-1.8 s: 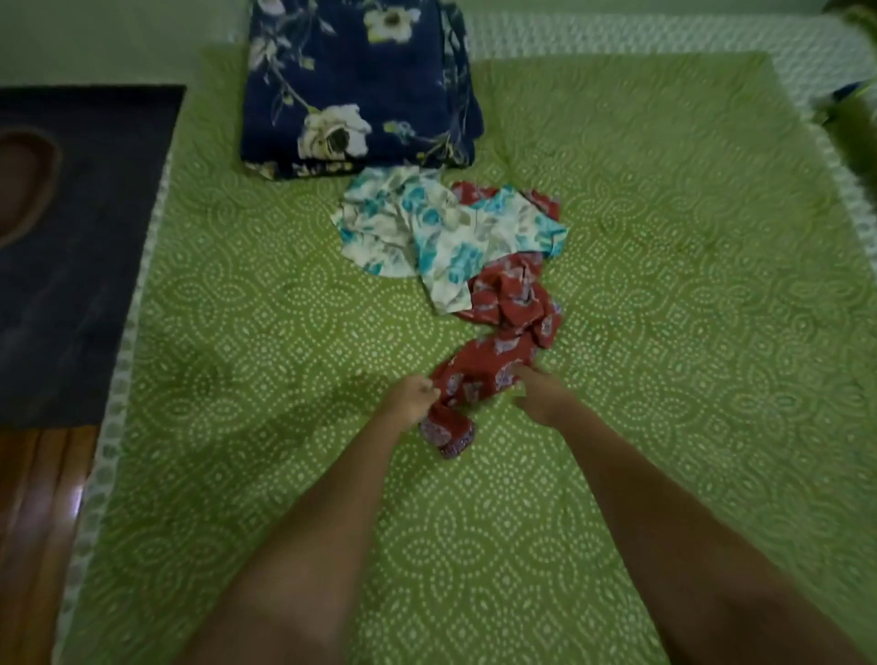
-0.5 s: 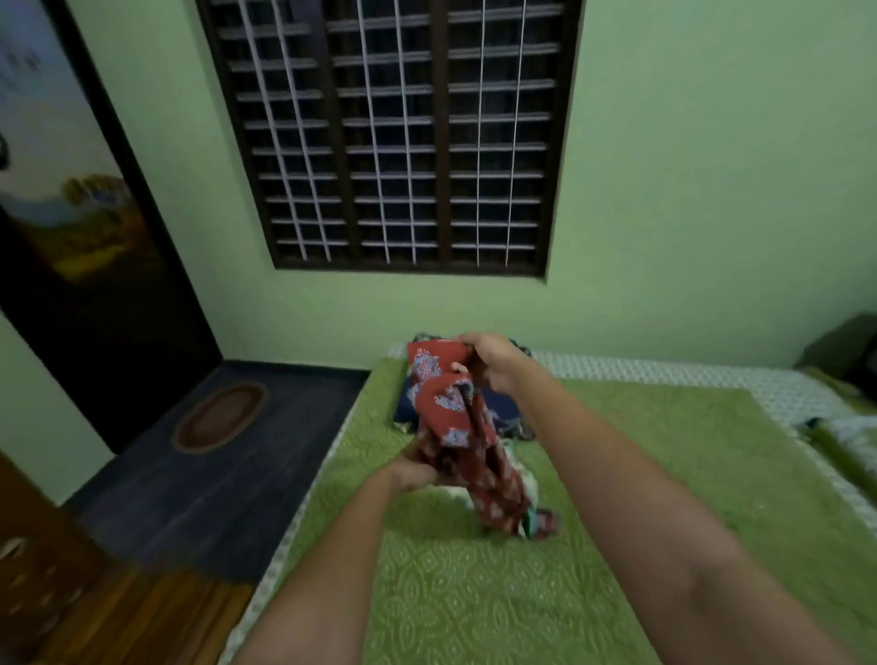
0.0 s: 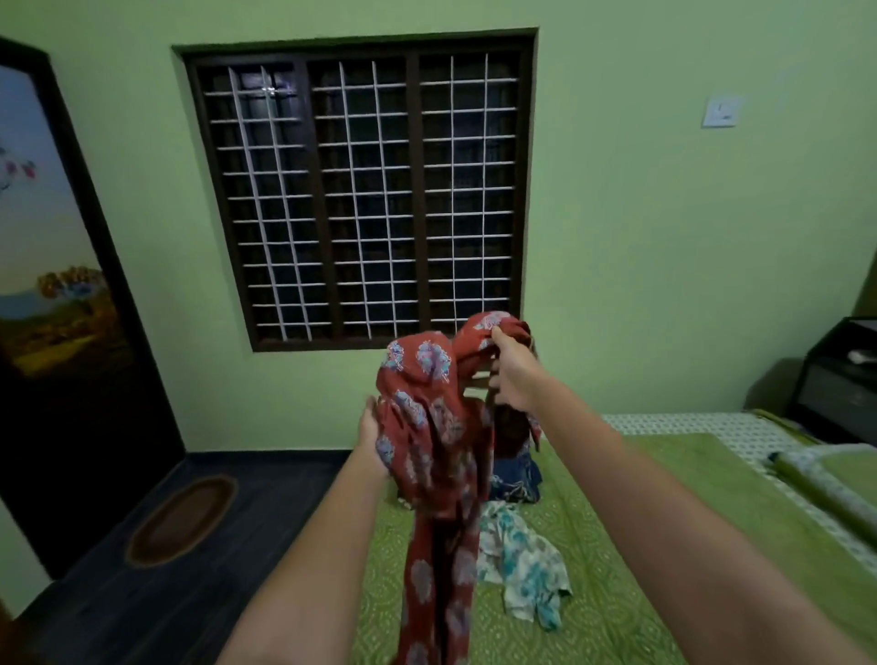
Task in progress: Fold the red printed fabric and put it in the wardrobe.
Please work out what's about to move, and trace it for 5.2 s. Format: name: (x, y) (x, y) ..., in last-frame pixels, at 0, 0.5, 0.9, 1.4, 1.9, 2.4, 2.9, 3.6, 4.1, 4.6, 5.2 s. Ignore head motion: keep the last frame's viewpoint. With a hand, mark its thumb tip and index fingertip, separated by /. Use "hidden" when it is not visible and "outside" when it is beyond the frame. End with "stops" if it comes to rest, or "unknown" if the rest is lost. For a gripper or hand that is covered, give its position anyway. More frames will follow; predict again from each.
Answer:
red printed fabric garment: (441, 452) (404, 505) (433, 494) (447, 504) (425, 527) (430, 527) (447, 571) (442, 525) (437, 553) (451, 586) (448, 577)
left hand: (376, 391)/(413, 393) (386, 358)/(405, 362) (415, 485)/(427, 498) (419, 422)/(460, 461) (405, 426)/(437, 454) (396, 418)/(428, 451) (361, 477)/(354, 483) (325, 394)/(328, 404) (309, 432)/(308, 454) (338, 480)/(337, 491) (336, 463)/(329, 461)
right hand: (488, 329)/(468, 352) (441, 411)/(405, 446) (445, 360)/(415, 380) (442, 367)/(435, 381) (459, 399)/(463, 444) (462, 419)/(451, 430) (525, 463)/(519, 464) (558, 381)/(549, 386) (562, 436)/(555, 446) (579, 476)/(580, 472) (581, 469)/(589, 465)

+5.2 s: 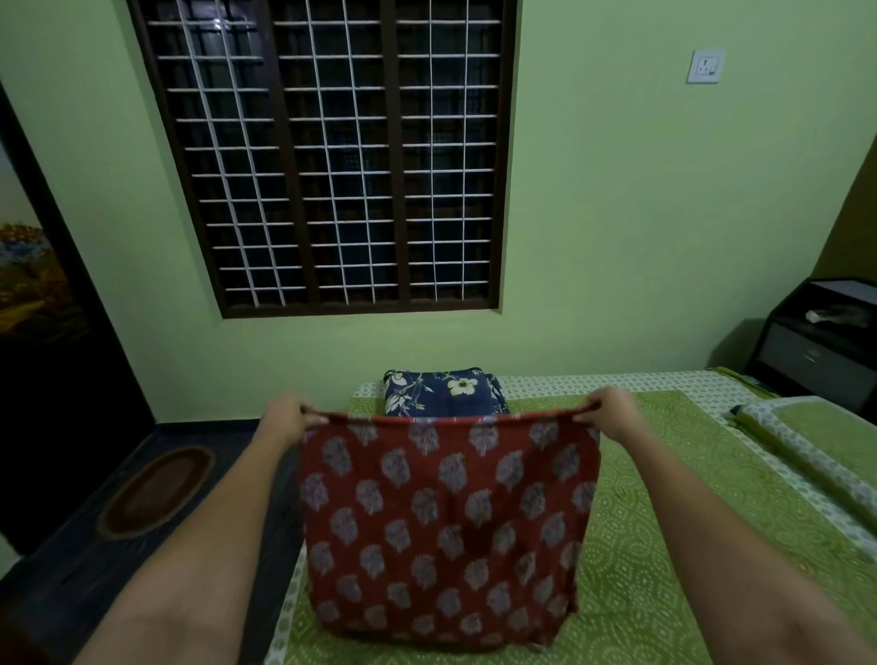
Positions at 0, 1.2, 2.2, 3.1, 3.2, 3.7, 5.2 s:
red printed fabric garment: (445, 528) (465, 406) (437, 414) (511, 495) (551, 514) (762, 650) (697, 526)
left hand: (326, 423)/(319, 422) (462, 186)/(460, 193) (447, 197)/(445, 206) (476, 324)/(473, 332) (516, 340)/(512, 350) (743, 442)/(721, 446) (709, 559)/(719, 553)
right hand: (574, 420)/(581, 416) (527, 194)/(523, 192) (451, 310)/(466, 284) (597, 424)/(615, 426) (669, 413)/(695, 416) outside (849, 591)/(842, 583)

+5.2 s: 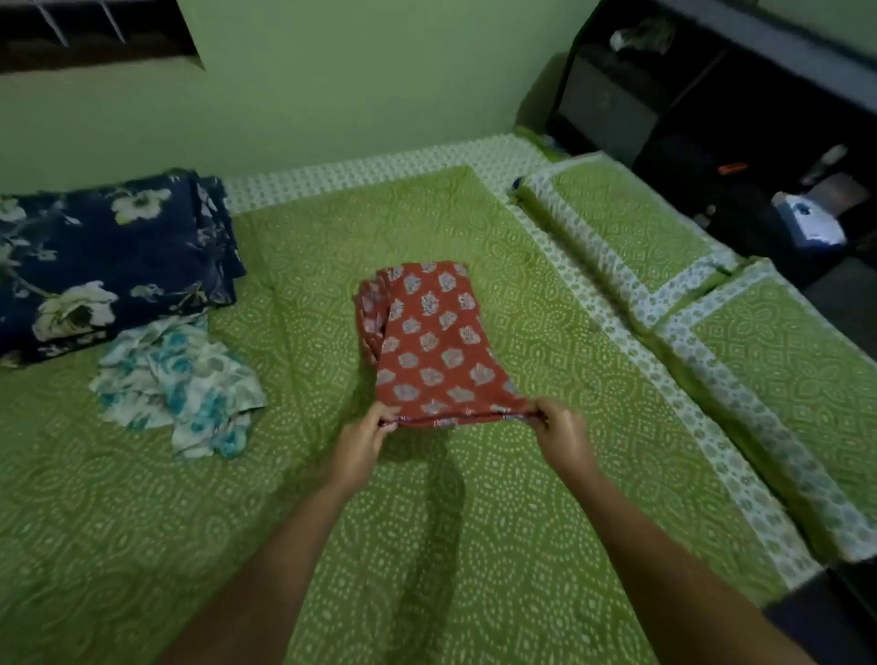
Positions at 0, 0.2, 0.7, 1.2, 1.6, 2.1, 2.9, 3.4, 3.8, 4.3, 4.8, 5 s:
red printed fabric garment: (433, 350) (433, 396) (434, 402) (438, 529) (438, 529) (438, 529) (440, 529) (441, 530) (435, 510) stops
left hand: (384, 429)/(396, 419) (395, 520)/(405, 499) (394, 568)/(397, 564) (436, 661)/(429, 663) (453, 442)/(442, 416) (446, 432)/(431, 410) (389, 456)/(385, 471) (267, 462)/(270, 463) (212, 517)/(213, 523) (208, 547)/(185, 537) (367, 419)/(361, 403) (360, 430)/(353, 422)
right hand: (529, 425)/(525, 417) (516, 520)/(507, 514) (511, 573)/(506, 563) (499, 611)/(513, 602) (457, 456)/(456, 430) (464, 435)/(478, 413) (452, 513)/(465, 501) (451, 517)/(466, 513) (332, 570)/(347, 531) (319, 587)/(316, 554) (347, 513)/(353, 508) (332, 531)/(335, 521)

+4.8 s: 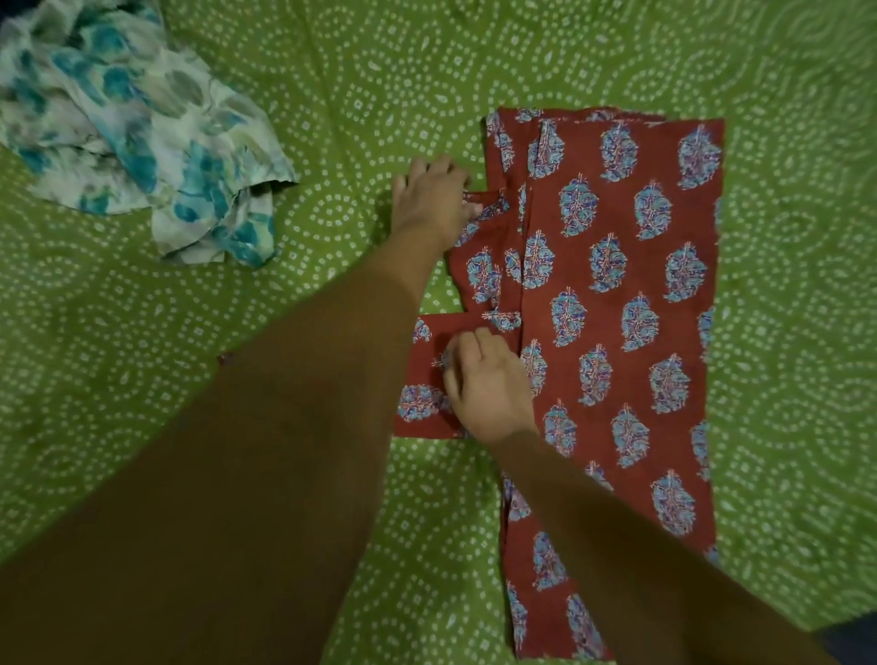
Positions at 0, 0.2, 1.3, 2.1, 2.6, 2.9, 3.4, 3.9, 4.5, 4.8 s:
red printed fabric garment: (589, 363) (590, 367) (558, 370) (578, 365) (568, 392) (563, 394) (533, 403) (549, 397) (566, 387) (567, 394)
left hand: (476, 207)/(462, 177) (465, 227)/(451, 211) (212, 295)/(218, 298) (363, 279)/(316, 248) (272, 376)/(276, 377) (301, 384)/(266, 367) (271, 458)/(267, 434) (236, 397)/(255, 428) (215, 408)/(222, 417) (215, 403)/(211, 415)
right hand: (454, 363)/(458, 352) (431, 388)/(432, 371) (267, 403)/(284, 368) (507, 275)/(440, 261) (488, 284)/(422, 268) (446, 293)/(386, 281) (323, 357)/(321, 335) (290, 457)/(286, 420) (442, 465)/(425, 414) (400, 473)/(383, 411)

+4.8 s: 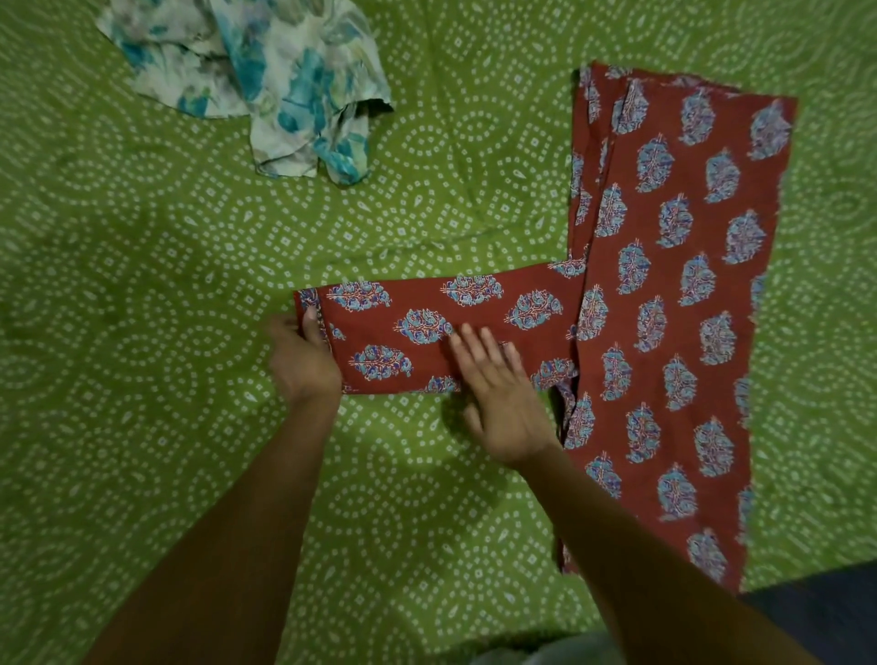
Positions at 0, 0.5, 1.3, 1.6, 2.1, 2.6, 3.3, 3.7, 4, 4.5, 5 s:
red printed fabric garment: (637, 329) (635, 322) (641, 329) (636, 326) (634, 320) (633, 290) (646, 269) (650, 302) (644, 299) (633, 295) (663, 227)
left hand: (303, 307)/(289, 323) (345, 344)/(338, 315) (664, 369)/(637, 318) (655, 371)/(622, 303) (585, 431)/(622, 378) (580, 433)/(584, 402) (610, 387)/(608, 386) (637, 353)/(627, 355) (606, 327)/(587, 316) (584, 361)/(640, 333) (634, 262)/(616, 269)
right hand: (471, 392)/(464, 329) (477, 331)/(519, 293) (795, 414)/(777, 405) (778, 396)/(750, 394) (773, 454)/(742, 406) (721, 435)/(699, 426) (726, 415)/(711, 438) (739, 374)/(740, 381) (737, 358)/(749, 353) (724, 370)/(674, 355) (749, 265)/(729, 283)

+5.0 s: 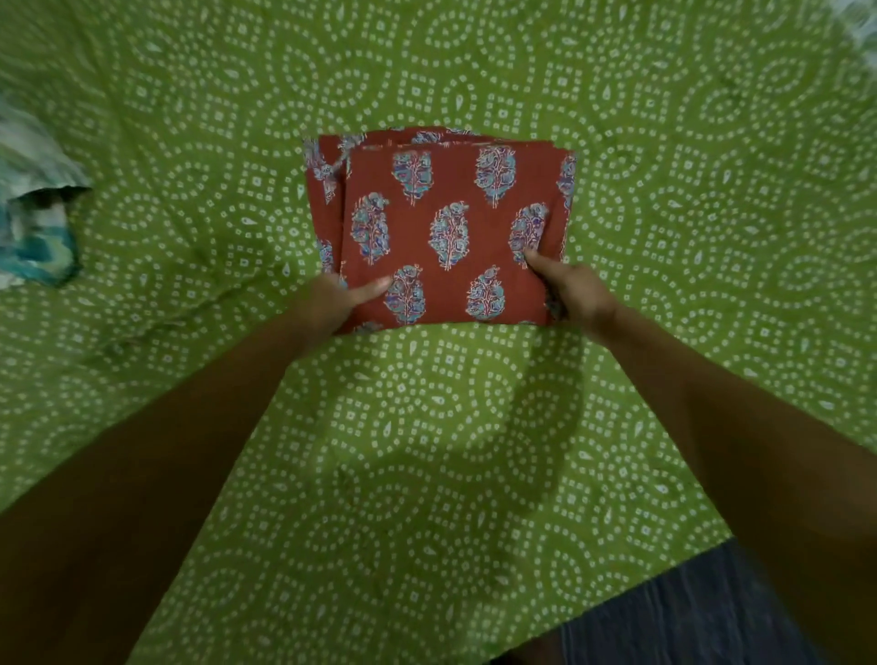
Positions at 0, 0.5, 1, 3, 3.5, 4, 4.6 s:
red printed fabric garment: (443, 230) (430, 309) (420, 301) hidden hidden hidden hidden
left hand: (391, 288)/(387, 296) (371, 271)/(364, 276) (419, 327)/(385, 268) unknown
right hand: (520, 258)/(514, 279) (508, 276)/(509, 272) (488, 293)/(499, 303) unknown

